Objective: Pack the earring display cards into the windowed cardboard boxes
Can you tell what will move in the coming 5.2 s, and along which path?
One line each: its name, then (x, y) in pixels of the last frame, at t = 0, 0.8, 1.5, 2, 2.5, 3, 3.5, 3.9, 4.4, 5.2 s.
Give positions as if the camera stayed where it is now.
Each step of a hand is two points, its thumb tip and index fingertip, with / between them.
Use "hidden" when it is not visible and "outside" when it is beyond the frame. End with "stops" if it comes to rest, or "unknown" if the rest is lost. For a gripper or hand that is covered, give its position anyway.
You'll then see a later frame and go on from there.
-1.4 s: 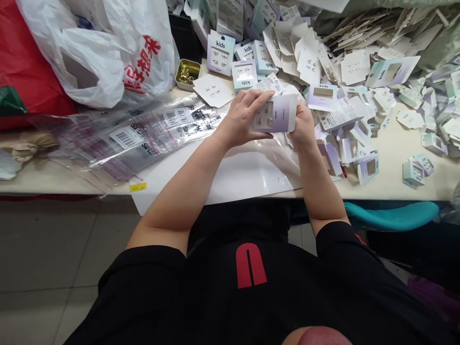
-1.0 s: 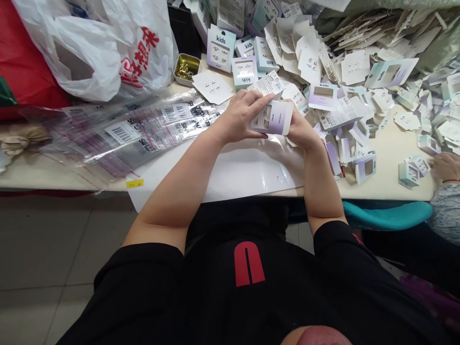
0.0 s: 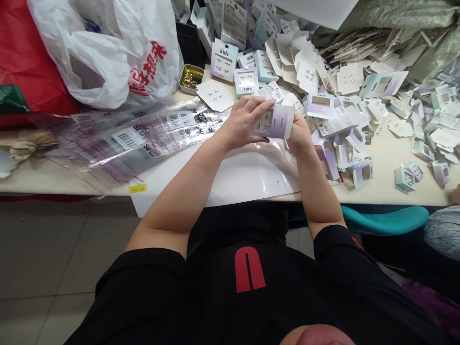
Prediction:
lilac and mint windowed kids box with earrings: (272, 121) (276, 120) (265, 114) (262, 114) (259, 121) (263, 121) (269, 117) stops
left hand: (270, 144)/(275, 103) (273, 144)/(279, 102) (266, 118)/(271, 88) (259, 113)/(283, 97) (256, 115)/(268, 107) (265, 107)/(269, 96) (266, 111)/(274, 99) (262, 109)/(261, 96) (278, 127)/(273, 94) (259, 99)/(259, 120)
right hand: (273, 115)/(273, 117) (275, 114)/(275, 116) (262, 123)/(266, 98) (261, 129)/(267, 98) (252, 133)/(258, 115) (253, 132)/(260, 107) (253, 128)/(272, 88) (254, 134)/(267, 101) (256, 130)/(265, 96) (290, 101)/(265, 121)

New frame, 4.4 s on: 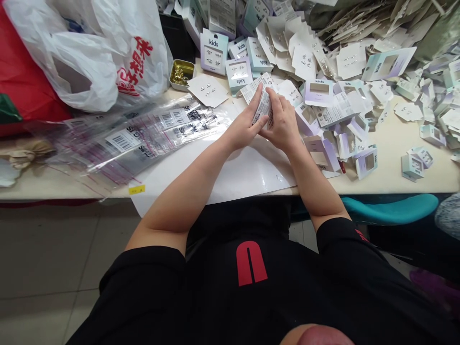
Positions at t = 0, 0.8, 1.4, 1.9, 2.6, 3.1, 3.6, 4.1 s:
lilac and mint windowed kids box with earrings: (262, 107) (264, 108) (269, 99) (264, 99) (264, 97) (259, 97) (252, 95) (236, 26)
left hand: (273, 119)/(266, 84) (251, 90)/(253, 112) (251, 82)/(257, 106) (250, 82)/(255, 106) (253, 92)/(258, 106) (210, 69)/(229, 92) (208, 64)/(228, 83) (213, 65)/(233, 86)
right hand: (251, 124)/(258, 87) (283, 89)/(260, 114) (274, 93)/(265, 111) (265, 102)/(268, 111) (275, 92)/(272, 99) (272, 83)/(271, 105) (250, 81)/(246, 81) (262, 53)/(264, 49)

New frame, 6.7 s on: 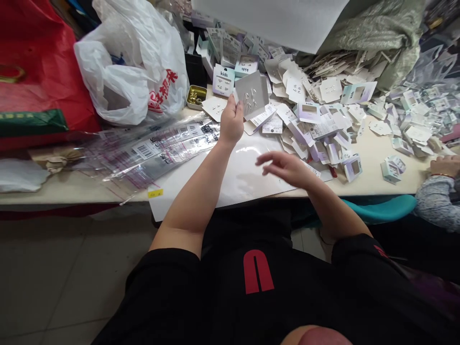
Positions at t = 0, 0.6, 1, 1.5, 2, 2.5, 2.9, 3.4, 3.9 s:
white earring display card: (251, 102) (261, 108) (261, 108) (264, 108) (261, 112) (260, 111) (258, 111) (266, 103) (266, 103)
right hand: (261, 166)/(255, 162) (263, 100)/(259, 102) (263, 98)/(261, 104) (274, 102)/(265, 110) (273, 107)/(264, 110) (272, 110)/(264, 111) (272, 108)/(265, 121) (277, 107)/(275, 122) (278, 107)/(274, 119)

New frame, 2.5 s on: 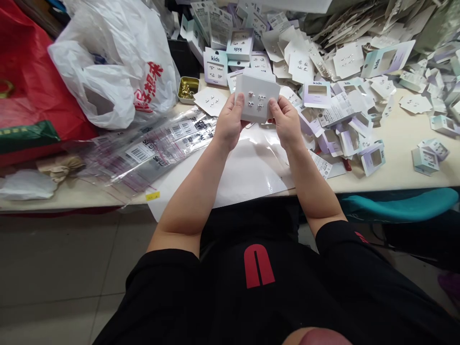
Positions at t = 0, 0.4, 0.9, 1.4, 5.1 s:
white earring display card: (257, 99) (253, 99) (261, 88) (261, 88) (241, 138)
left hand: (241, 94)/(249, 93) (237, 89)/(235, 83) (238, 87)/(245, 92) (239, 87)/(245, 101) (187, 78)/(215, 79)
right hand: (268, 96)/(261, 98) (267, 94)/(262, 110) (273, 92)/(274, 110) (273, 91)/(273, 107) (245, 115)/(220, 144)

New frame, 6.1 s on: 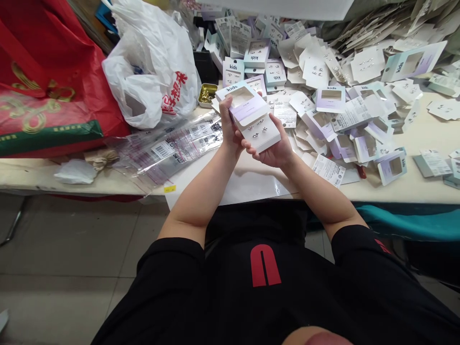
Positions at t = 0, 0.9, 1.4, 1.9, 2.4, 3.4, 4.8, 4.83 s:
white earring display card: (259, 131) (260, 135) (260, 134) (253, 125) (250, 107) (251, 105) (248, 126) (248, 127)
lilac and mint windowed kids box: (243, 102) (243, 102) (244, 103) (235, 95) (248, 105) (251, 103) (239, 90) (242, 93)
left hand: (230, 86)/(256, 80) (226, 82)/(235, 61) (215, 76)/(238, 60) (203, 74)/(218, 54) (224, 86)/(239, 64) (234, 87)/(242, 76) (218, 81)/(236, 92) (217, 80)/(236, 92)
right hand: (269, 109)/(234, 126) (265, 112)/(235, 128) (269, 109)/(239, 124) (269, 108)/(247, 123) (255, 119)/(257, 127) (257, 113)/(266, 130) (258, 112)/(250, 119) (261, 109)/(248, 117)

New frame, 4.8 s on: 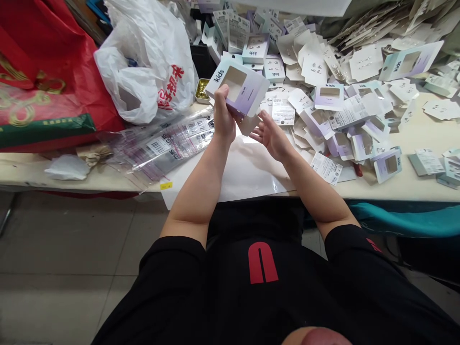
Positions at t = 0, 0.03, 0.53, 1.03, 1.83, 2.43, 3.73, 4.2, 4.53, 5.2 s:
white earring display card: (247, 123) (247, 124) (260, 119) (256, 116) (255, 126) (255, 125) (257, 118) (256, 116) (249, 104) hidden
lilac and mint windowed kids box: (237, 85) (240, 88) (239, 87) (233, 92) (235, 97) (237, 98) (242, 101) (250, 108) (251, 105) (264, 99)
left hand: (216, 75)/(234, 88) (215, 74)/(234, 88) (222, 80)/(241, 78) (194, 75)/(231, 69) (196, 74)/(226, 57) (197, 75)/(230, 57) (201, 90)/(246, 81) (213, 91)/(248, 88) (225, 84)/(250, 77) (231, 79)/(248, 85)
right hand: (256, 108)/(248, 116) (259, 105)/(246, 114) (266, 100)/(246, 121) (260, 108)/(238, 117) (267, 108)/(238, 116) (267, 100)/(239, 117) (257, 116)/(265, 104) (260, 111)/(270, 108) (261, 113)/(272, 112) (273, 98)/(268, 99)

